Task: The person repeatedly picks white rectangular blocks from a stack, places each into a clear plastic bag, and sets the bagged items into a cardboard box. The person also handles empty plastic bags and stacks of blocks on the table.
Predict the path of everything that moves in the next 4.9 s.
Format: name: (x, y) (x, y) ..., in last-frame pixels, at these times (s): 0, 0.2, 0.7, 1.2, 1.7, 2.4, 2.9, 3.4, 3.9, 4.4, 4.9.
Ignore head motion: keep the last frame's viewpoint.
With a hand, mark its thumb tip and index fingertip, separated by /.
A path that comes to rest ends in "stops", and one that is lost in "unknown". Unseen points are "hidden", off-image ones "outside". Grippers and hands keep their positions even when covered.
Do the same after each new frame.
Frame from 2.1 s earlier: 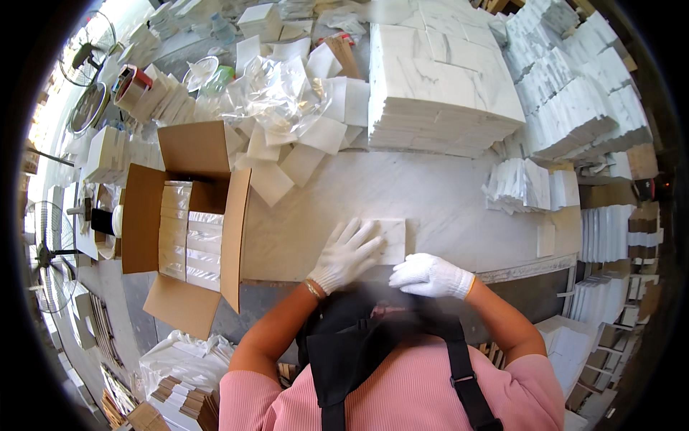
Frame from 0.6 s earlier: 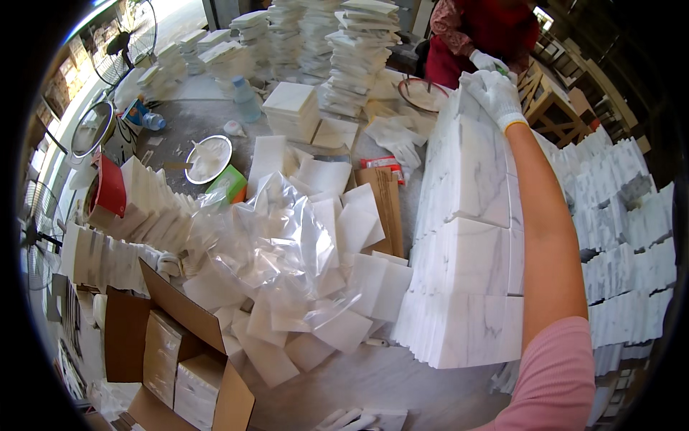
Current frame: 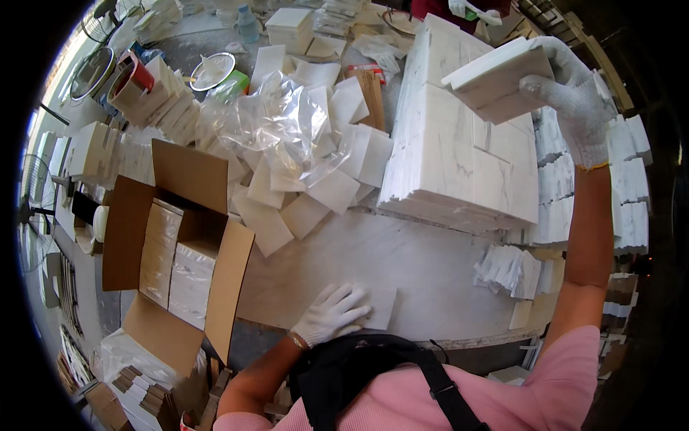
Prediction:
bunch of narrow white marble tiles: (500, 80) (407, 281) (372, 299) (369, 304) (371, 309) stops
clear plastic bag: hidden hidden hidden hidden hidden (354, 349) (383, 397) (380, 269) (370, 265) (377, 277) (378, 275)
left hand: (359, 328)/(368, 307) (354, 328)/(361, 311) (344, 337)/(344, 325) (342, 326)/(341, 313) (341, 341)/(330, 315) (332, 385)/(326, 382) (345, 375)/(356, 373) (367, 222)/(373, 232) (361, 235)/(365, 241) (364, 251)/(368, 254) (363, 252)/(369, 254)
right hand: (519, 82)/(520, 53) (418, 270)/(415, 246) (371, 299)/(377, 256) (366, 312)/(356, 275) (388, 351)/(394, 345) (351, 393)/(345, 386) (423, 372)/(397, 375) (388, 297)/(413, 269) (469, 191)/(468, 168) (435, 38)/(438, 37) (422, 24)/(441, 30)

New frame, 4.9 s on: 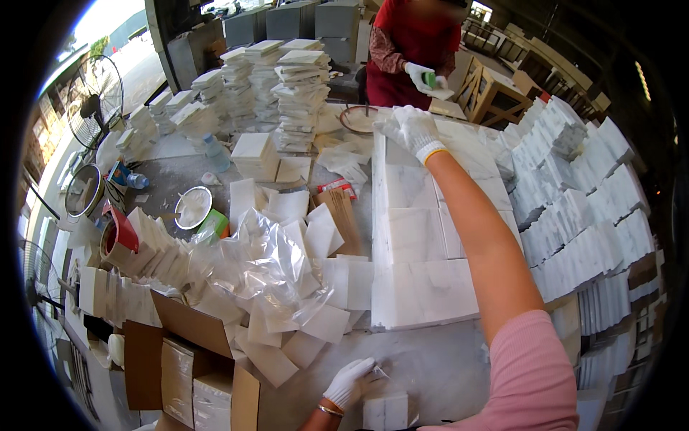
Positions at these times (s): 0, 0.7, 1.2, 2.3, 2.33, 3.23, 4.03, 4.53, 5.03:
bunch of veined white marble tiles: (398, 129) (435, 329) (393, 406) (387, 409) stops
clear plastic bag: (388, 379) (389, 367) (384, 364) (392, 362) (392, 361) (406, 392) (383, 411) stops
left hand: (368, 362)/(375, 363) (370, 351)/(375, 353) (380, 345)/(385, 339) (378, 345)/(387, 341) (378, 345)/(387, 340) (374, 369)/(384, 377) outside outside outside
right hand: (372, 127)/(394, 123) (442, 321)/(442, 286) (380, 401)/(382, 379) (392, 423)/(368, 395) (392, 423)/(368, 395) (438, 384)/(430, 379) (413, 429)/(418, 429) (431, 416)/(431, 407) (506, 346)/(538, 314)

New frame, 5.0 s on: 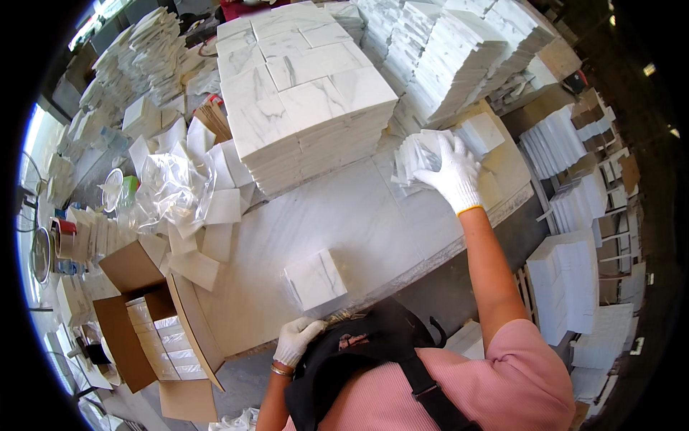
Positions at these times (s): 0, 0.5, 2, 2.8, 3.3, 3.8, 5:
plain white square tile: hidden hidden (467, 30) (341, 263) (323, 273) stops
left hand: (321, 323)/(324, 326) (324, 323)/(325, 326) (324, 320)/(326, 324) (328, 319)/(329, 324) (328, 318)/(329, 322) (327, 319)/(328, 322) (326, 296)/(313, 271)
right hand: (421, 174)/(445, 134) (446, 173)/(449, 144) (453, 46)/(452, 17) (348, 250)/(330, 231) (337, 300)/(303, 258) (333, 288)/(327, 231) (337, 291)/(334, 252)

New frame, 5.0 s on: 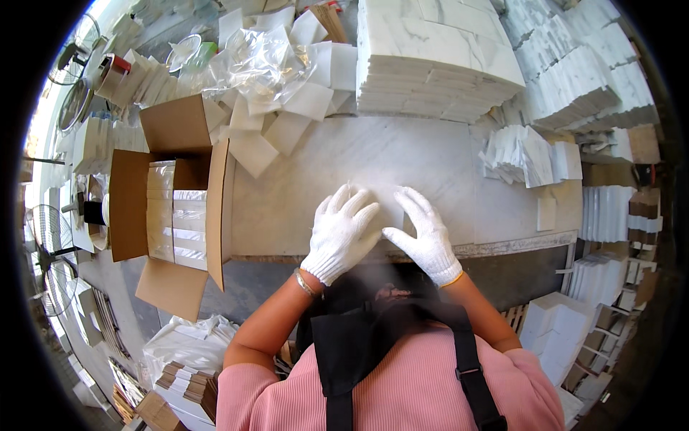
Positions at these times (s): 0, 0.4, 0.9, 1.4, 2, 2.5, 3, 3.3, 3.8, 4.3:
plain white square tile: (379, 210) (372, 213) (389, 254) (377, 255) (363, 219) (366, 229) (362, 225) (361, 222) (364, 222) (366, 219)
clear plastic bag: hidden (376, 217) (382, 234) (387, 251) (364, 200) (364, 210) (362, 206) stops
left hand: (375, 232)/(375, 201) (367, 202)/(354, 182) (391, 240)/(385, 219) (382, 242)/(379, 211) (355, 229)/(330, 164) (365, 227)/(337, 176) (347, 196)/(346, 177) (358, 221)/(343, 179) (363, 228)/(342, 178) (363, 218)/(346, 179)
right hand: (388, 232)/(402, 193) (387, 218)/(391, 182) (397, 267)/(416, 237) (388, 265)/(407, 237) (374, 227)/(383, 162) (359, 230)/(384, 172) (361, 226)/(380, 169) (385, 225)/(377, 173) (394, 189)/(382, 174) (390, 200)/(383, 175)

